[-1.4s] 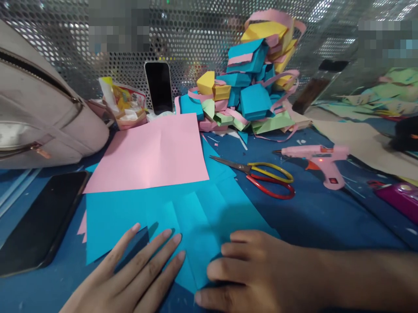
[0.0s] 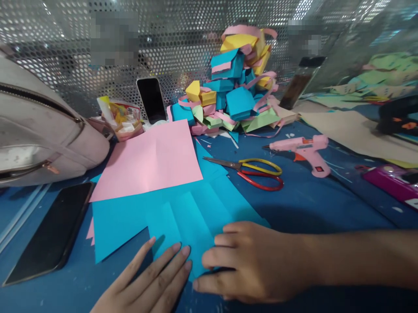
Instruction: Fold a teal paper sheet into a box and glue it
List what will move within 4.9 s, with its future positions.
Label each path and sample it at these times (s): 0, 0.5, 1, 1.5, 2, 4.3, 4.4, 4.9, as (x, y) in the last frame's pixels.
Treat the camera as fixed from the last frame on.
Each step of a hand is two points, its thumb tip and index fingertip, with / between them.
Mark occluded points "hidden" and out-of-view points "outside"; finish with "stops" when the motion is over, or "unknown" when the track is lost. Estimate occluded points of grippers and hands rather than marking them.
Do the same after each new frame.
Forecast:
creased teal paper sheet: (199, 233) (201, 229) (204, 229) (210, 228) (211, 228) (204, 223) stops
left hand: (173, 306)/(192, 271) outside/(203, 282) outside/(206, 280) outside/(230, 279) (240, 270)/(255, 248) (246, 282)/(248, 254) (254, 296)/(248, 255) (242, 302)/(246, 256)
right hand: (220, 297)/(199, 282) outside/(208, 288) (229, 305)/(208, 276) (277, 261)/(252, 242) (272, 238)/(266, 235) (238, 228)/(239, 223) (239, 224)/(238, 220) (250, 233)/(249, 226)

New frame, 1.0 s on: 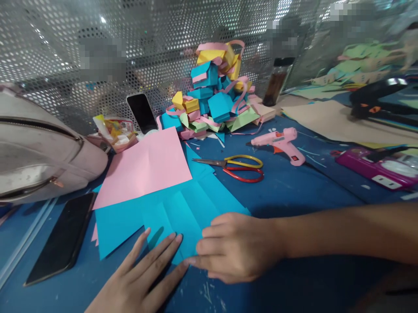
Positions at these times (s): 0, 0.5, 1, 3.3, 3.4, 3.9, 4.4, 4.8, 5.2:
left hand: outside/(191, 262) outside/(209, 258) (219, 252)/(232, 233) (221, 259)/(227, 239) (228, 270)/(228, 239) (224, 279)/(227, 241) (225, 269)/(227, 241) (223, 273)/(232, 243) (182, 236)/(188, 223)
right hand: (208, 279)/(192, 259) (250, 242)/(230, 228) (246, 222)/(243, 221) (219, 218)/(221, 214) (220, 214)/(220, 212) (226, 220)/(228, 215) unknown

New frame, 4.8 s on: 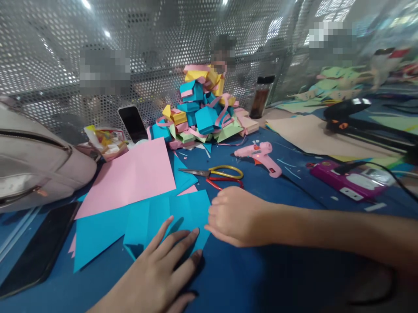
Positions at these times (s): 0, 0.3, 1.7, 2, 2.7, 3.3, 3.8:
left hand: (192, 286)/(205, 256) (154, 248)/(162, 235) unknown
right hand: (211, 229)/(224, 228) (200, 228)/(207, 223) (204, 257)/(206, 252) unknown

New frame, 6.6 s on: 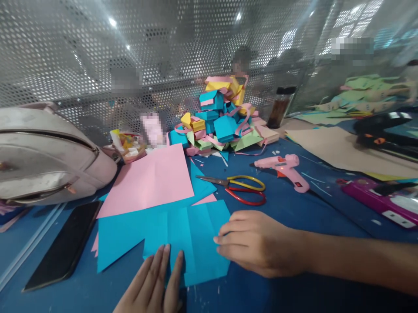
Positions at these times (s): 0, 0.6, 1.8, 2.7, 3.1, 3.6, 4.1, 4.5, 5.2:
creased teal paper sheet: (187, 241) (190, 249) (187, 249) (185, 248) (185, 248) (185, 246) (186, 245) (187, 248) (191, 249)
left hand: (178, 292)/(186, 257) outside/(233, 272) outside/(242, 263) outside/(186, 294) outside/(181, 273) outside/(178, 266) unknown
right hand: (231, 256)/(219, 255) outside/(226, 267) (252, 248)/(229, 237) (221, 247)/(215, 248) (219, 246)/(214, 246) (216, 244)/(212, 246) (216, 244)/(212, 247) (218, 245)/(214, 248) (226, 237)/(217, 239)

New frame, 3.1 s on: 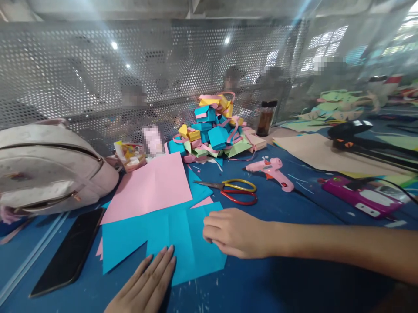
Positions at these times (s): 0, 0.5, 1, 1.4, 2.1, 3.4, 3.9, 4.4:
right hand: (217, 242)/(212, 242) (214, 240)/(210, 242) (214, 240)/(210, 243) (216, 240)/(212, 243) (222, 232)/(214, 234) (214, 225)/(209, 235) (213, 224)/(208, 233) (211, 226)/(211, 236)

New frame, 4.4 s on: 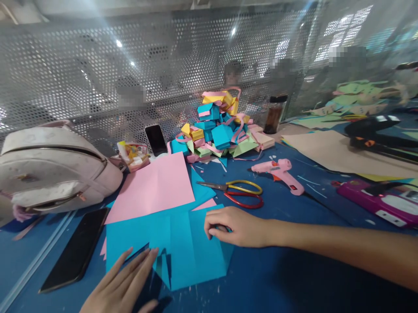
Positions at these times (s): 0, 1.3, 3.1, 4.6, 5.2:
creased teal paper sheet: (190, 245) (196, 246) (184, 233) (197, 262) (197, 262)
right hand: (213, 232)/(213, 241) (238, 270)/(237, 268) (212, 213)/(207, 202) (212, 253)/(214, 254) (212, 261)/(214, 261)

